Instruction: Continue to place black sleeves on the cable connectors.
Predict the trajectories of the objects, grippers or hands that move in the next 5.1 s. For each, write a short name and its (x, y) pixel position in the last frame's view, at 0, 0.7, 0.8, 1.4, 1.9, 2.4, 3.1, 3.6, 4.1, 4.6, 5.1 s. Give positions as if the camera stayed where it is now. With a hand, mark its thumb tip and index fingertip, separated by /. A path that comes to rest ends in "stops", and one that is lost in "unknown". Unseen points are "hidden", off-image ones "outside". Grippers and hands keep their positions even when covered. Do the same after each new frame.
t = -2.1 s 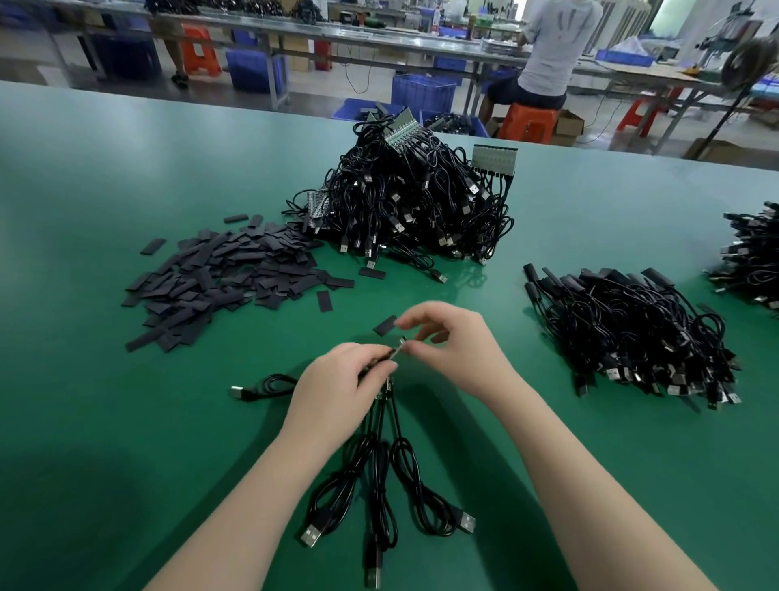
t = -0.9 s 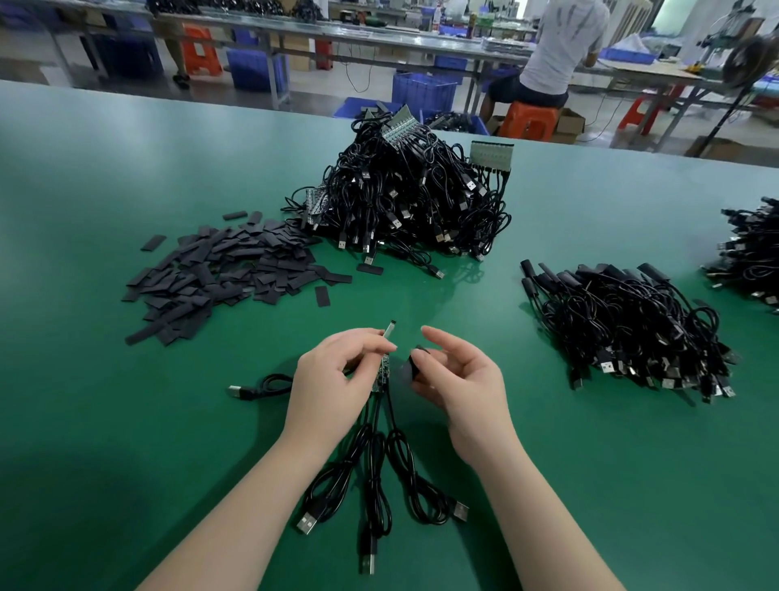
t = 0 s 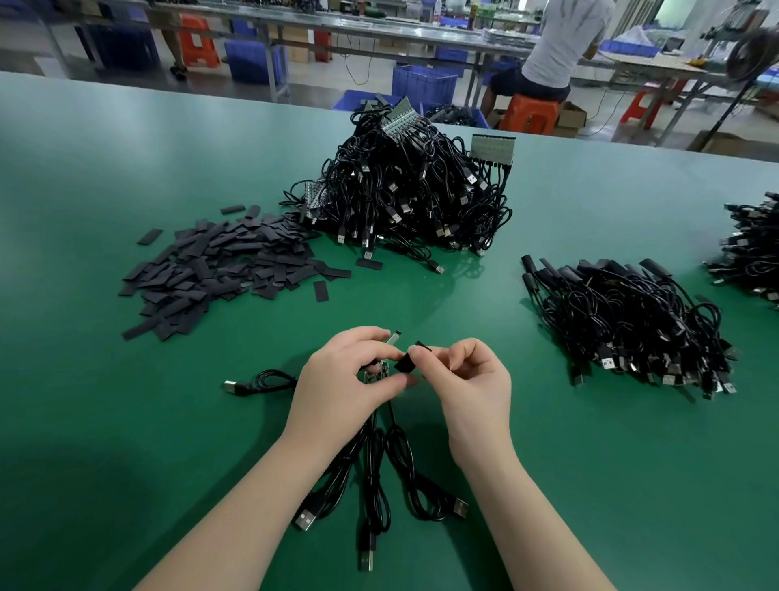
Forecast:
flat black sleeve: (411, 358) (413, 349) (413, 349) (418, 356) (436, 344) (435, 346) (428, 349) stops
left hand: (410, 380)/(408, 355) (397, 364)/(401, 345) (399, 363)/(403, 347) (396, 365)/(405, 356) (385, 349)/(408, 330) (394, 359)/(400, 355) (400, 365)/(406, 350) (404, 368)/(398, 340) stops
right hand: (414, 354)/(454, 371) (405, 356)/(415, 329) (405, 359)/(413, 332) (403, 365)/(410, 356) (426, 345)/(430, 351) (424, 342)/(430, 349) (420, 349)/(426, 358) (420, 351)/(426, 356) (421, 353)/(425, 349) (421, 348)/(423, 350) (417, 356)/(417, 343)

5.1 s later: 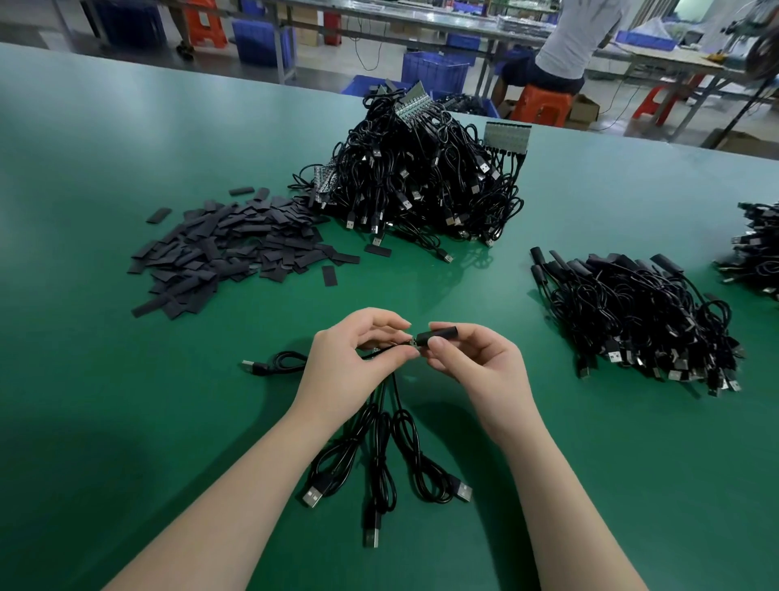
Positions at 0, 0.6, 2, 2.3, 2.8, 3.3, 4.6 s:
black USB cable with small circuit board: (298, 362) (306, 361) (299, 386) (301, 387) (302, 391) (300, 391) (297, 386)
left hand: (414, 352)/(409, 328) (412, 348)/(421, 324) (409, 351)/(415, 346) (410, 344)/(417, 346) (409, 348)/(418, 339) (405, 342)/(415, 332) (410, 347)/(413, 332)
right hand: (426, 341)/(427, 329) (440, 331)/(437, 323) (414, 339)/(408, 343) (414, 340)/(409, 341) (418, 338)/(412, 335) (411, 342)/(407, 332) (420, 337)/(434, 310)

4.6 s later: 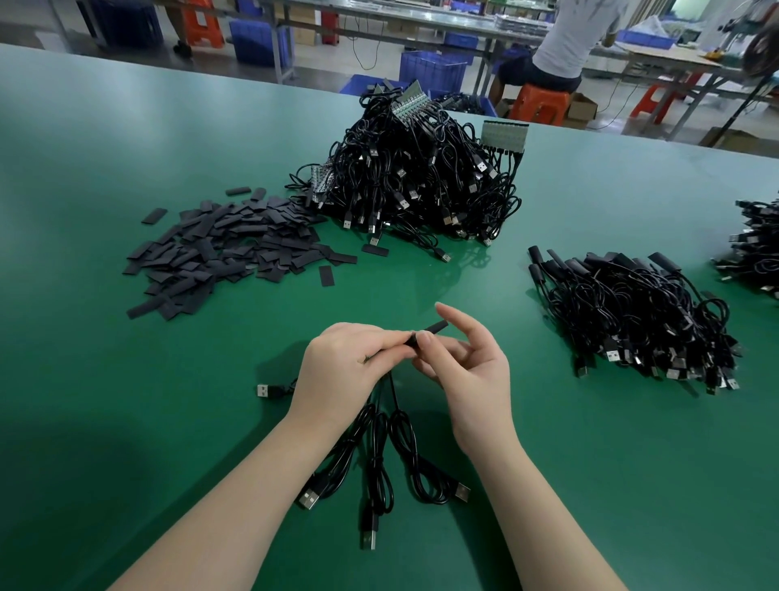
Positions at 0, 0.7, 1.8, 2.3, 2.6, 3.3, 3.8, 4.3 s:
black USB cable with small circuit board: (293, 388) (291, 388) (298, 386) (300, 386) (295, 387) (376, 358) (568, 294) (591, 286)
flat black sleeve: (428, 333) (414, 326) (427, 337) (428, 336) (422, 332) (460, 320) (664, 211) hidden
left hand: (407, 347)/(410, 332) (400, 344)/(405, 326) (413, 356)/(415, 339) (413, 355)/(415, 338) (410, 352)/(414, 334) (403, 344)/(409, 334) (389, 330)/(390, 298) (380, 335)/(394, 312)
right hand: (417, 337)/(431, 310) (416, 336)/(433, 300) (451, 319)/(438, 320) (450, 319)/(437, 319) (426, 330)/(433, 307) (424, 332)/(418, 328) (600, 236)/(580, 239) (583, 284)/(601, 270)

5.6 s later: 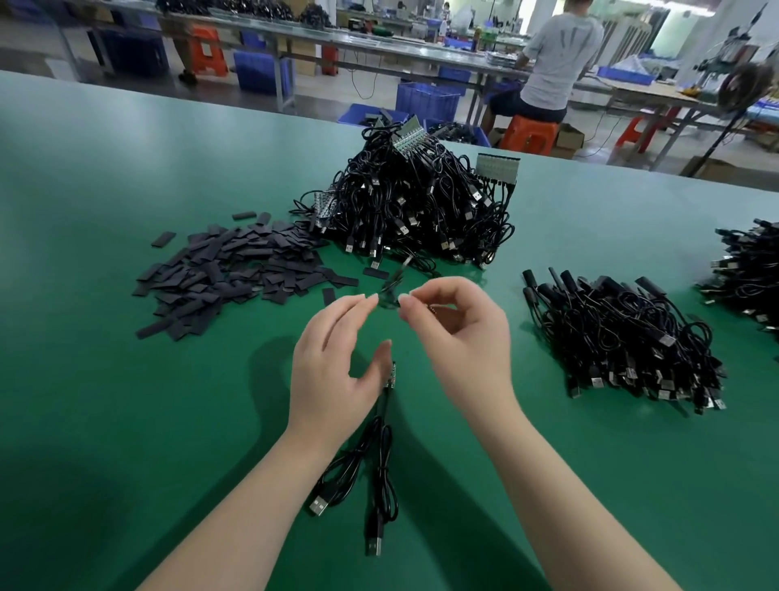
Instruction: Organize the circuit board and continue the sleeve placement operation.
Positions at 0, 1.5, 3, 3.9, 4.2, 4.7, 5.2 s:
black USB cable with small circuit board: (389, 292) (354, 338) (297, 367) (301, 378) stops
flat black sleeve: hidden hidden (390, 291) (431, 368) (433, 368) (431, 373) (444, 367)
left hand: (380, 336)/(370, 297) (369, 329)/(372, 309) (367, 350)/(390, 347) (423, 382)/(418, 357) (419, 376)/(422, 355) (419, 378)/(425, 363) (416, 376)/(423, 357)
right hand: (404, 299)/(412, 301) (342, 303)/(346, 276) (390, 293)/(393, 293) (440, 369)/(449, 369) (430, 369)/(436, 349) (421, 384)/(429, 364) (437, 368)/(438, 368)

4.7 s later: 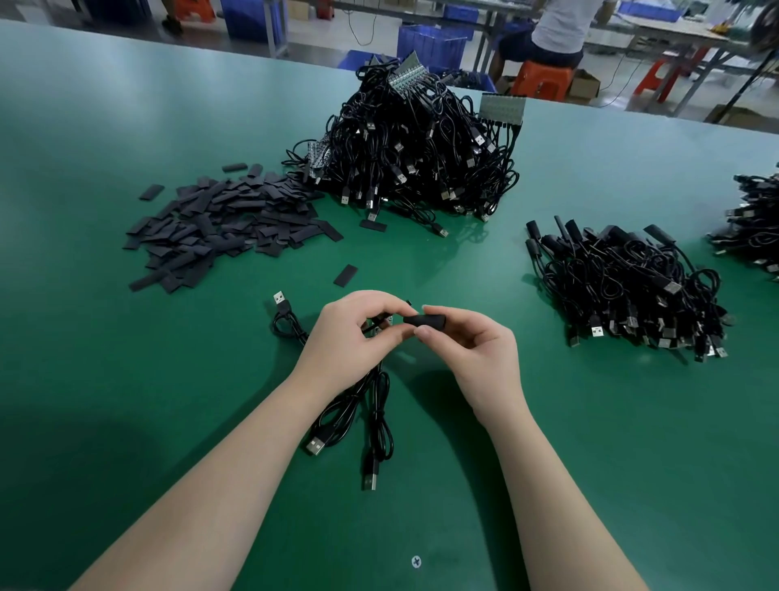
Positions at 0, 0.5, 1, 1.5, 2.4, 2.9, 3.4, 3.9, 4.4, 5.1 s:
black USB cable with small circuit board: (291, 325) (290, 325) (296, 326) (294, 323) (296, 323) (296, 323) (297, 323) (304, 321) (306, 321) (314, 320)
flat black sleeve: (425, 322) (438, 315) (424, 327) (442, 312) (436, 314) (437, 315) (437, 317) (434, 318) (439, 315) (442, 316)
left hand: (413, 327)/(419, 311) (410, 325)/(416, 305) (413, 333)/(411, 296) (405, 314)/(410, 299) (409, 318)/(414, 302) (410, 320)/(412, 304) (412, 322)/(415, 305) (424, 333)/(418, 273) (410, 325)/(412, 314) (414, 321)/(419, 313)
right hand: (415, 333)/(422, 312) (431, 317)/(431, 316) (412, 328)/(416, 328) (435, 315)/(438, 309) (430, 321)/(435, 311) (424, 325)/(432, 308) (425, 324)/(433, 311) (421, 325)/(428, 310) (425, 320)/(433, 308) (425, 321)/(435, 312)

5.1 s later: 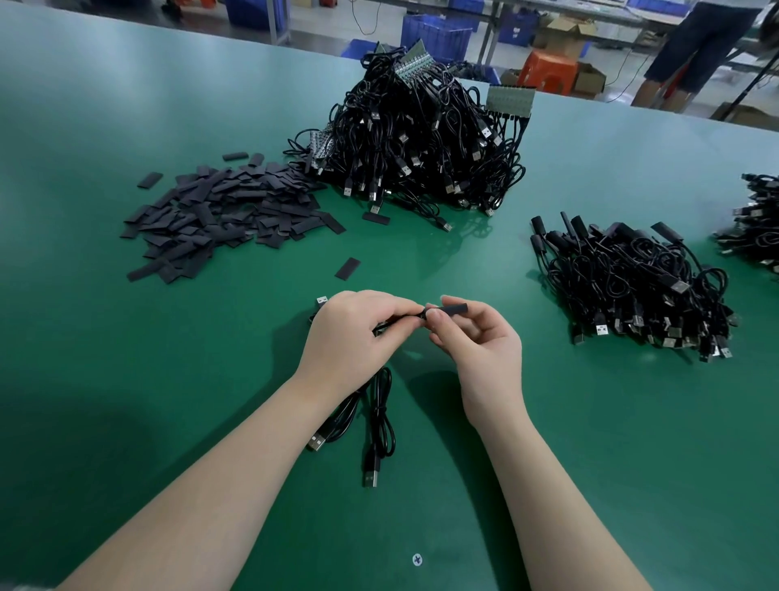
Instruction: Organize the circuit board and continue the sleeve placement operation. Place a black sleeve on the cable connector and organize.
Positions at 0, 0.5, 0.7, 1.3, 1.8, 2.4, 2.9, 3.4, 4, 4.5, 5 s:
black USB cable with small circuit board: (316, 313) (318, 313) (318, 313) (317, 313) (315, 314) (386, 330) (496, 285) (664, 267) hidden hidden hidden
pair of black USB cables joined by a circuit board: (366, 403) (366, 403) (366, 403) (366, 403) (366, 403) (366, 403) (366, 403) (366, 403) (366, 403) (373, 384) (390, 377)
flat black sleeve: (447, 311) (443, 304) (439, 303) (433, 307) (432, 303) (465, 294) (588, 266) hidden hidden hidden hidden
left hand: (418, 316)/(423, 308) (418, 316)/(423, 302) (414, 315)/(420, 301) (414, 318)/(422, 303) (410, 318)/(418, 303) (416, 325)/(421, 290) (416, 301)/(415, 274) (408, 300)/(418, 286) (401, 315)/(403, 306) (396, 308)/(401, 300) (411, 308)/(417, 306)
right hand: (430, 316)/(440, 307) (427, 311)/(454, 273) (425, 312)/(455, 271) (432, 308)/(446, 274) (426, 311)/(446, 274) (447, 302)/(434, 315) (516, 270)/(506, 267) (669, 225)/(687, 258) (441, 306)/(452, 284) (404, 316)/(405, 291) (421, 304)/(414, 306)

